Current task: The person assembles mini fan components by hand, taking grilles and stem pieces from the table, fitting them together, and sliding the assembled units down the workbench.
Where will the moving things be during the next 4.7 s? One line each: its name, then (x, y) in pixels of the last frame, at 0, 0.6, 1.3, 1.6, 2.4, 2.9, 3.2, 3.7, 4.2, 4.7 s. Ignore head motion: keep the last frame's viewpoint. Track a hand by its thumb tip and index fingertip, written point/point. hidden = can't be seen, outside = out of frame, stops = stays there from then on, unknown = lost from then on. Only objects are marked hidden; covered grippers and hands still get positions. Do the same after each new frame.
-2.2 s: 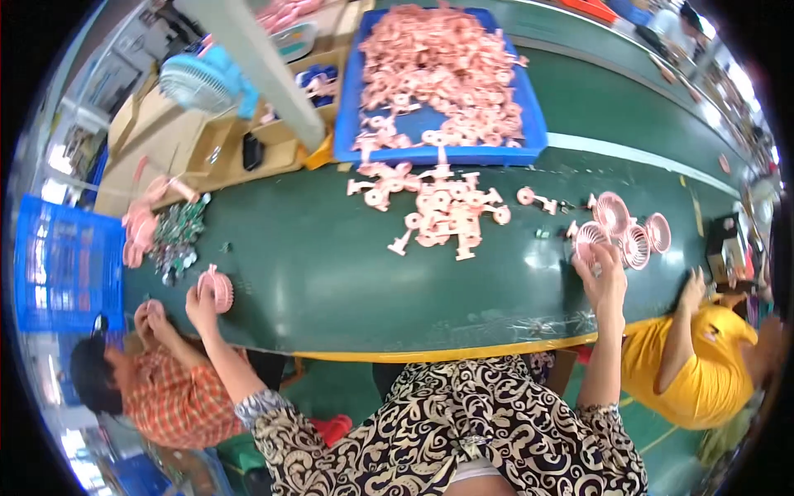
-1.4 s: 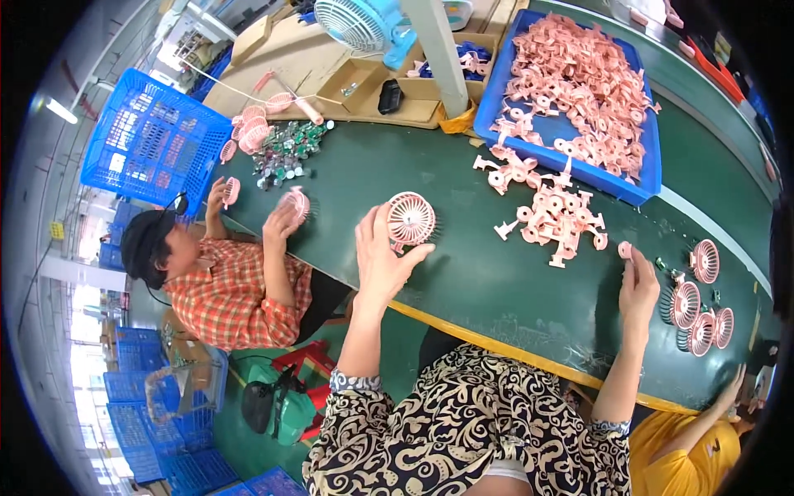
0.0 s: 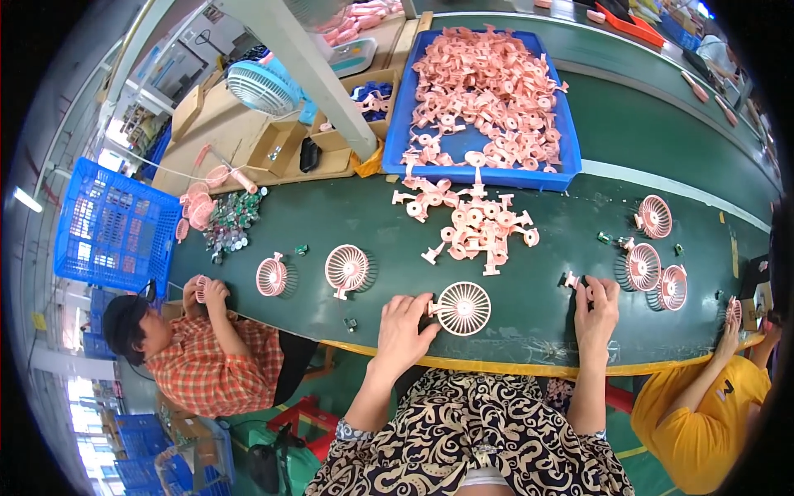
pink fan grille: (464, 308) (464, 311) (461, 317) (460, 316) (459, 316) (461, 315) (461, 316) (462, 313) (464, 319) (624, 279)
pink fan stem piece: (577, 284) (579, 286) (456, 317) (457, 316) (456, 319) (457, 319) (455, 317) (453, 315) (547, 297) (627, 276)
left hand: (437, 325)/(429, 293) (430, 313)/(428, 310) (430, 320)/(429, 316) (429, 320)/(428, 317) (429, 319)/(427, 320) (443, 313)/(433, 302) (445, 311)/(431, 293) (452, 313)/(430, 290) (447, 314)/(433, 294) (368, 290)/(360, 278)
right hand: (583, 287)/(589, 279) (582, 296)/(589, 282) (465, 322)/(468, 308) (466, 321)/(469, 309) (466, 324)/(468, 314) (471, 326)/(474, 322) (464, 328)/(469, 317) (455, 334)/(465, 313) (458, 347)/(467, 317) (613, 285)/(628, 273)

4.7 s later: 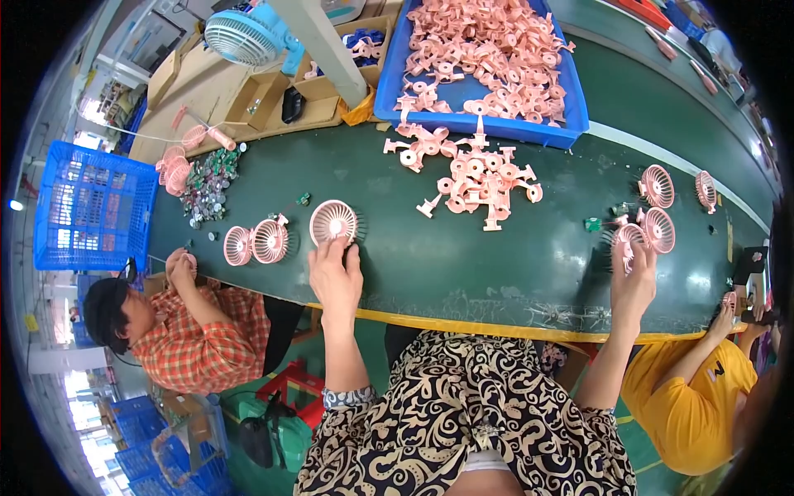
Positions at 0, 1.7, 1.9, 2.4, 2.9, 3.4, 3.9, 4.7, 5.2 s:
pink fan grille: (629, 246) (662, 262) stops
pink fan grille: (333, 224) (458, 272) (455, 278) (455, 281) (456, 280) (495, 277) (629, 238) stops
pink fan grille: (269, 241) (269, 241) (269, 241) (269, 241) (269, 241) (269, 241) (319, 241) (409, 265) (418, 267)
pink fan stem piece: hidden (565, 239) (546, 246) (446, 283) (467, 277) (488, 271) (620, 223) hidden hidden
pink fan stem piece: hidden hidden (523, 201) (523, 201) (523, 201) (523, 201) (523, 201) (542, 184) (575, 251)
left hand: (356, 248)/(346, 236) (417, 285)/(415, 279) (415, 291)/(415, 283) (420, 287)/(419, 284) (437, 277)/(417, 258) (396, 260)/(382, 245) (350, 254)/(333, 250) (390, 276)/(380, 257) (390, 276)/(388, 269)
right hand: (613, 251)/(628, 240) (560, 249)/(569, 236) (545, 259)/(555, 243) (458, 287)/(461, 276) (460, 285)/(462, 278) (495, 306)/(503, 272) (585, 236)/(596, 224) (551, 194)/(550, 174) (582, 252)/(590, 233)

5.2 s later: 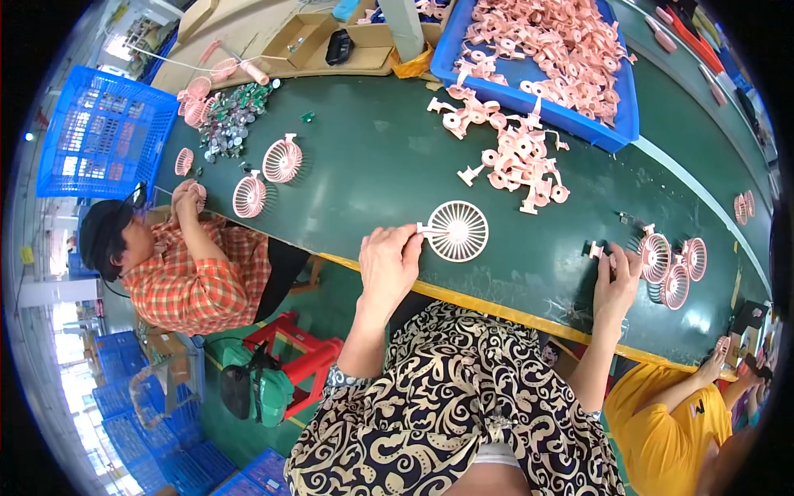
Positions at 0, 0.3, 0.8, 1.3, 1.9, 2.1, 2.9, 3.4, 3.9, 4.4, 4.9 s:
pink fan grille: (458, 231) (476, 239) (483, 249) (482, 248) (509, 253) (598, 250) (658, 251) stops
pink fan grille: (249, 196) (249, 196) (249, 196) (249, 196) (249, 196) (300, 214) (444, 233) (460, 236) (464, 244) (475, 251) (487, 261)
pink fan stem piece: (603, 254) (556, 245) (466, 248) (480, 247) (496, 247) (589, 240) hidden hidden hidden hidden hidden
pink fan stem piece: hidden hidden hidden hidden hidden hidden (570, 178) (579, 219) (584, 235) (543, 240) (473, 258)
left hand: (417, 237)/(415, 229) (430, 244)/(430, 239) (437, 246)/(438, 242) (455, 237)/(441, 222) (421, 222)/(411, 205) (331, 205)/(316, 190) (448, 251)/(440, 219) (431, 229)/(425, 214) (436, 230)/(430, 230) (439, 242)/(436, 240) (447, 251)/(446, 250)
right hand: (607, 257)/(619, 240) (560, 259)/(570, 243) (476, 257)/(484, 248) (483, 258)/(486, 254) (499, 285)/(512, 251) (582, 270)/(601, 250) (561, 189)/(565, 184) (583, 225)/(585, 216) (579, 239)/(587, 228) (540, 252)/(550, 236) (481, 268)/(487, 253)

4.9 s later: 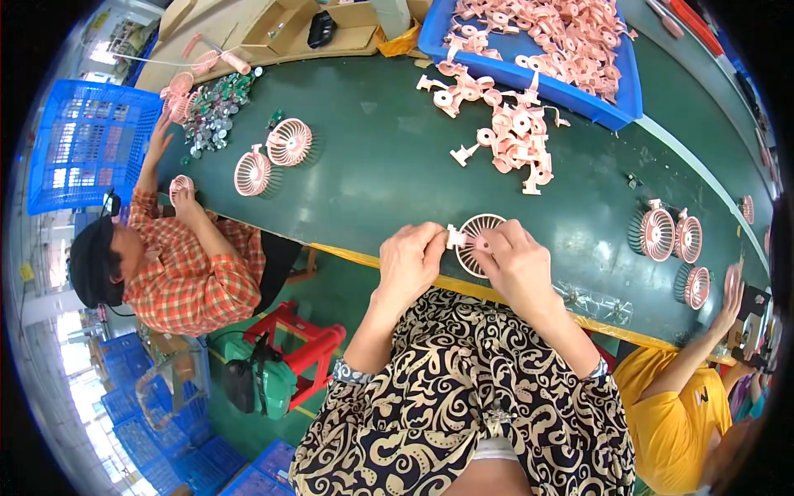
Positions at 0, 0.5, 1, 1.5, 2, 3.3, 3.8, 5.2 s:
pink fan grille: (485, 244) (487, 241) (485, 242) (508, 245) (647, 234) (681, 266) stops
pink fan grille: (252, 174) (252, 174) (252, 174) (252, 174) (265, 177) (430, 203) (465, 215) (485, 225)
pink fan stem piece: (470, 241) (467, 239) (480, 238) (493, 238) (644, 224) hidden hidden hidden
pink fan stem piece: hidden hidden hidden hidden hidden (550, 215) (555, 217) (469, 220)
left hand: (443, 234)/(442, 234) (455, 235)/(441, 225) (459, 233)/(446, 207) (442, 219)/(432, 196) (259, 186)/(240, 177) (395, 223)/(389, 206) (416, 221)/(416, 213) (458, 214)/(442, 195)
right hand: (480, 251)/(486, 235) (484, 254)/(490, 248) (480, 254)/(490, 249) (498, 279)/(509, 243) (631, 235)/(645, 227) (551, 221)/(556, 215) (560, 230)/(572, 214) (474, 256)/(487, 226)

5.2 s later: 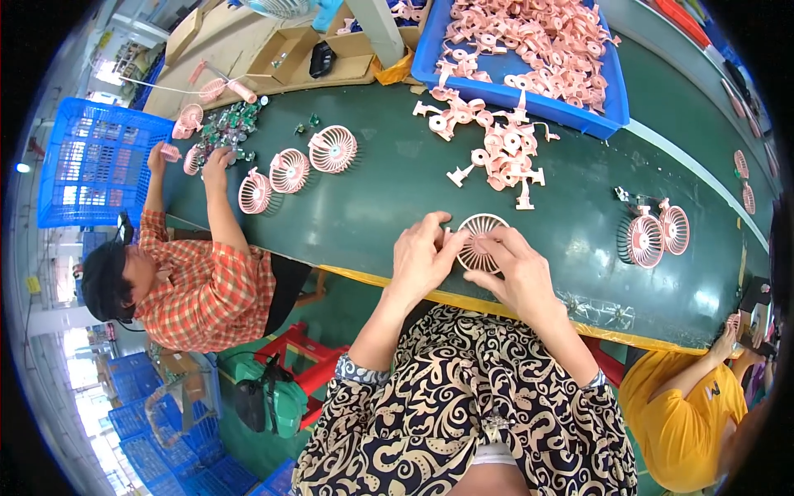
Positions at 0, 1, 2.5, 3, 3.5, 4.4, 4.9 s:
pink fan grille: (483, 243) (678, 211) stops
pink fan grille: (333, 149) (451, 231) (451, 231) (474, 244) (473, 248) (507, 259) (658, 252)
pink fan stem piece: (468, 239) (655, 212) stops
pink fan stem piece: hidden (525, 184) (569, 227) (483, 248) (456, 246) (491, 256) (654, 237)
pink fan stem piece: hidden hidden (525, 217) (525, 217) (525, 217) (525, 217) (613, 220)
left hand: (456, 234)/(441, 217) (456, 271)/(456, 237) (417, 233)/(412, 227) (430, 242)/(429, 237) (431, 243)/(429, 242) (443, 237)/(435, 216) (376, 212)/(368, 199)
right hand: (473, 274)/(483, 244) (530, 183)/(525, 169) (577, 237)/(586, 223) (486, 259)/(497, 241) (471, 254)/(478, 247) (487, 292)/(502, 259) (625, 251)/(643, 244)

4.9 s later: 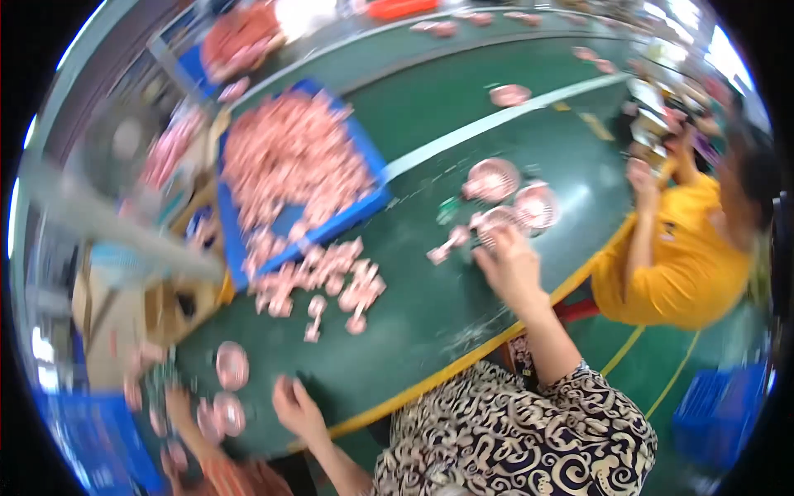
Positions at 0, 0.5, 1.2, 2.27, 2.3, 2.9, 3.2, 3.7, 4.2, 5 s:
pink fan grille: (232, 365) (232, 365) (254, 369) (357, 366) (358, 367) stops
pink fan stem piece: hidden hidden (366, 302) (430, 299) (429, 299) (373, 362) stops
left hand: (293, 383)/(282, 377) (246, 393)/(231, 388) (274, 381)/(268, 373) (338, 386)/(326, 380) (340, 386)/(330, 383) (358, 379)/(356, 376) (357, 378)/(355, 376) (356, 377)/(357, 377) (356, 379)/(359, 378) (368, 362)/(337, 355)
right hand: (475, 255)/(484, 236) (386, 309)/(373, 295) (368, 301)/(349, 291) (440, 300)/(438, 285) (439, 299)/(438, 285) (386, 361)/(380, 348) (388, 359)/(382, 346) (387, 363)/(386, 353) stops

